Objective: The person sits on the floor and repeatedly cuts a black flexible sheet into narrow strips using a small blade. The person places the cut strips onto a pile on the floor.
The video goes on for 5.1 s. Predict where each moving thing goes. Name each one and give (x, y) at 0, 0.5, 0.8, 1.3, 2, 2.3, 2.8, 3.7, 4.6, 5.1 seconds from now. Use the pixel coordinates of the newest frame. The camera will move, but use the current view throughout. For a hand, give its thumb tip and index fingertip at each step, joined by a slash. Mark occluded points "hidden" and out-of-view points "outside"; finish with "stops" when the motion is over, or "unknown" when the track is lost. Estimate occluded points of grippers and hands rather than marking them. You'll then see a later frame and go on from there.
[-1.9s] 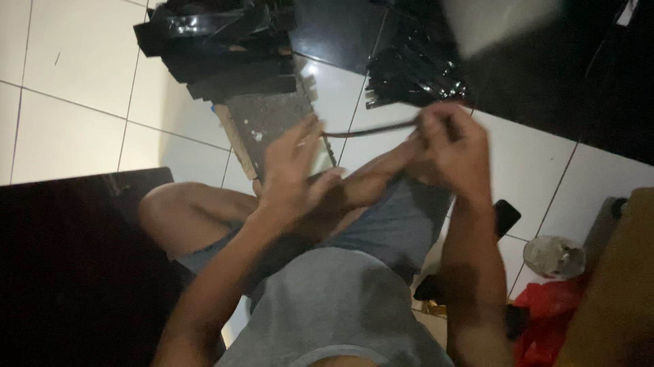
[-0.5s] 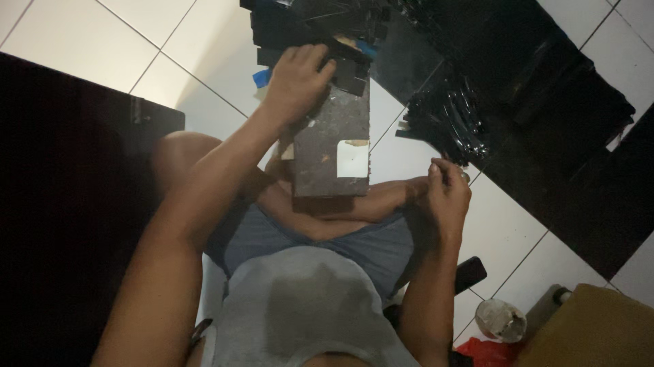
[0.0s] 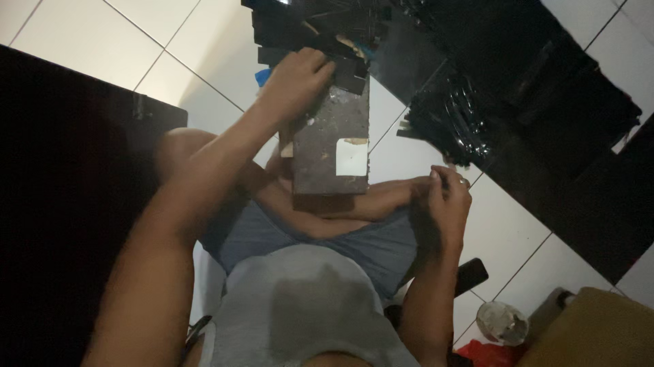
black flexible strip: hidden hidden (310, 144) (313, 172) (306, 179) (306, 179) (306, 179) (315, 167) (319, 169) (334, 171)
black flexible strip: hidden hidden (313, 126) (313, 126) (318, 121) (324, 99) (332, 108) stops
left hand: (319, 83)/(328, 66) (322, 105)/(325, 94) (329, 161)/(330, 151) (328, 189)/(331, 175) (292, 135)/(297, 120) (300, 126)/(300, 110) (306, 143)/(305, 124) (347, 181)/(347, 168) (346, 179)/(351, 170) (351, 177)/(353, 169)
right hand: (435, 175)/(434, 167) (431, 184)/(431, 177) (403, 183)/(403, 176) (359, 163)/(365, 147) (357, 146)/(361, 134) (375, 105)/(369, 104) (382, 149)/(372, 132) (365, 176)/(364, 167) (379, 181)/(373, 165) (375, 161)/(372, 168)

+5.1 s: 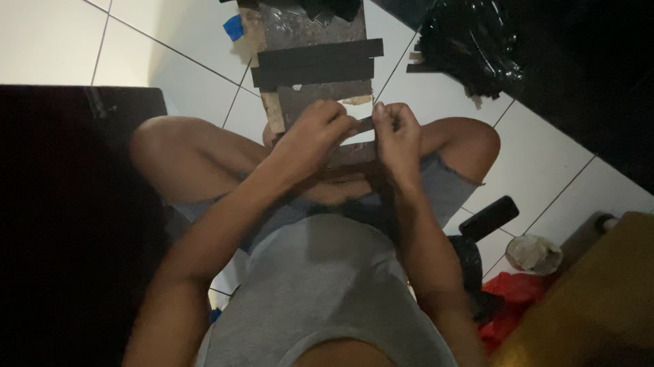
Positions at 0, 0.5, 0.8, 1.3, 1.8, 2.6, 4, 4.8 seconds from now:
black flexible strip: (332, 134) (343, 129) (351, 129) (357, 127) (363, 127) (364, 123) (292, 131) (294, 127)
left hand: (352, 137)/(353, 127) (350, 136)/(352, 126) (351, 135)/(355, 126) (356, 135)/(357, 125) (355, 134)/(362, 125) (358, 139)/(365, 128) (329, 139)/(336, 123) (328, 153)/(337, 129)
right hand: (379, 108)/(378, 117) (381, 100)/(379, 111) (381, 96)/(378, 107) (377, 87)/(376, 98) (378, 84)/(376, 94) (381, 83)/(383, 94) (351, 133)/(348, 119) (368, 140)/(356, 125)

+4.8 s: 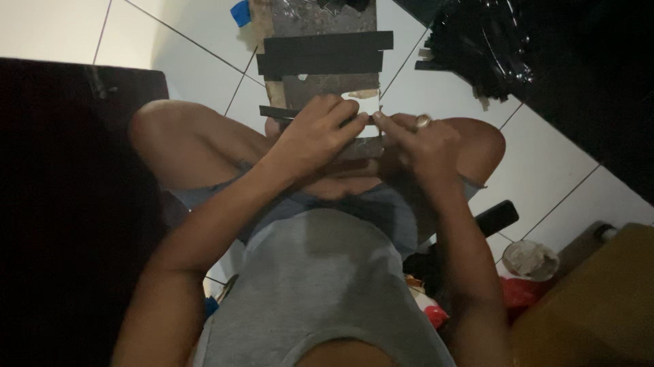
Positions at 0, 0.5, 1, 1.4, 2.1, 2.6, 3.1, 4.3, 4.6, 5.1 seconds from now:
black flexible strip: (318, 116) (332, 123) (349, 121) (358, 119) (370, 118) (377, 115) (386, 110) (463, 80) hidden hidden
left hand: (349, 144)/(361, 120) (354, 130)/(369, 115) (351, 130)/(363, 118) (358, 127)/(368, 116) (361, 127)/(371, 116) (365, 128)/(372, 116) (372, 127)/(379, 118) (366, 133)/(389, 116) (367, 135)/(386, 119) (373, 142)/(393, 123)
right hand: (391, 133)/(380, 117) (383, 100)/(380, 111) (390, 94)/(387, 104) (395, 88)/(393, 100) (400, 82)/(397, 95) (402, 76)/(401, 89) (403, 71)/(402, 84) (538, 63)/(536, 67) (575, 41)/(578, 32) (560, 51)/(569, 38)

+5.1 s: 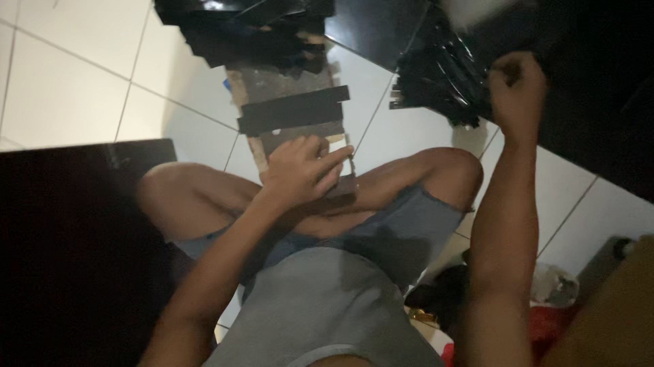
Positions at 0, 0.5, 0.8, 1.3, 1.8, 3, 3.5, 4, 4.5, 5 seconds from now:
black flexible strip: (291, 118) (291, 118) (297, 121) (302, 134) (300, 159) (309, 157) (323, 154) (339, 150) (347, 149) (352, 147)
left hand: (337, 169)/(350, 150) (328, 148)/(331, 130) (308, 126)/(305, 108) (319, 136)/(320, 112) (333, 161)/(331, 145) (339, 156)/(337, 149) (331, 156)/(333, 148) (331, 156)/(334, 149) (335, 156)/(337, 148) (336, 157)/(340, 148)
right hand: (498, 77)/(502, 66) (362, 97)/(367, 85) (352, 103)/(365, 94) (350, 128)/(352, 118) (344, 152)/(345, 143) (355, 133)/(356, 140) (363, 125)/(363, 135) (368, 118)/(368, 128) (370, 114)/(371, 125) (371, 108)/(374, 119)

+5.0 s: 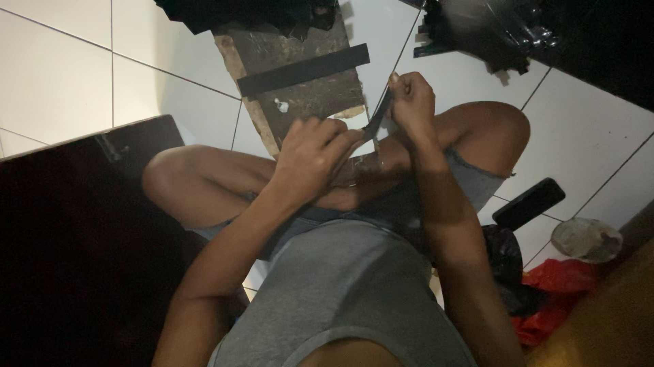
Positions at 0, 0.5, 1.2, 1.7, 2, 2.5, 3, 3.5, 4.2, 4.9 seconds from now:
black flexible strip: (372, 125) (377, 119) (362, 135) (306, 142) (304, 142) (304, 142) (320, 154) (334, 148) (345, 143) (355, 141)
left hand: (354, 145)/(358, 134) (360, 148)/(365, 136) (360, 131)/(375, 126) (338, 151)/(338, 132) (341, 150)/(342, 134) (337, 151)/(341, 143) (355, 146)/(351, 138) (339, 157)/(346, 143) (343, 153)/(350, 142) (348, 153)/(350, 142)
right hand: (392, 71)/(396, 83) (404, 72)/(406, 83) (357, 210)/(367, 199) (365, 141)/(358, 127) (363, 142)/(359, 132) (372, 146)/(361, 136) (370, 118)/(371, 124) (376, 113)/(378, 122) (379, 106)/(382, 113) (380, 97)/(385, 105)

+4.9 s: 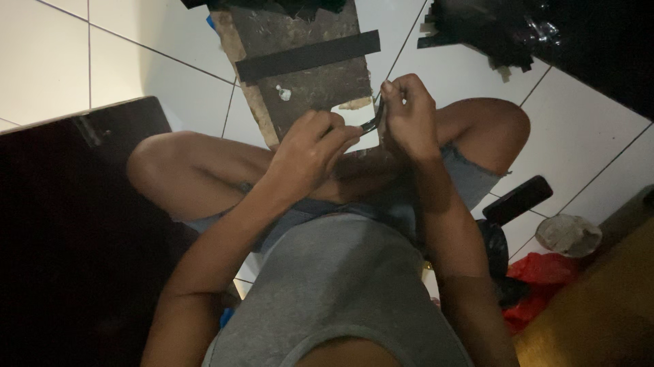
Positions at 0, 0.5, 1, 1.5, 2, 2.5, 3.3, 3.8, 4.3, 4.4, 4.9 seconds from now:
black flexible strip: (361, 131) (369, 125) (375, 120) (376, 113) (421, 85) (376, 131) hidden hidden hidden hidden hidden
black flexible strip: (309, 56) (309, 56) (309, 56) (309, 56) (309, 56) (309, 56) (293, 65) (306, 83) (319, 125) stops
left hand: (355, 143)/(358, 131) (356, 141)/(359, 131) (359, 142)/(365, 131) (359, 142)/(369, 130) (354, 146)/(368, 124) (361, 120)/(375, 110) (318, 92)/(313, 53) (328, 90)/(325, 78) (344, 133)/(345, 115) (348, 132)/(350, 111) (341, 148)/(348, 124)
right hand: (387, 84)/(391, 93) (383, 73)/(388, 82) (384, 65)/(389, 73) (382, 61)/(388, 70) (477, 34)/(477, 41) (431, 175)/(442, 168) (534, 50)/(543, 43) (466, 98)/(469, 90) (377, 119)/(372, 100) (370, 119)/(362, 103) (379, 126)/(368, 117)

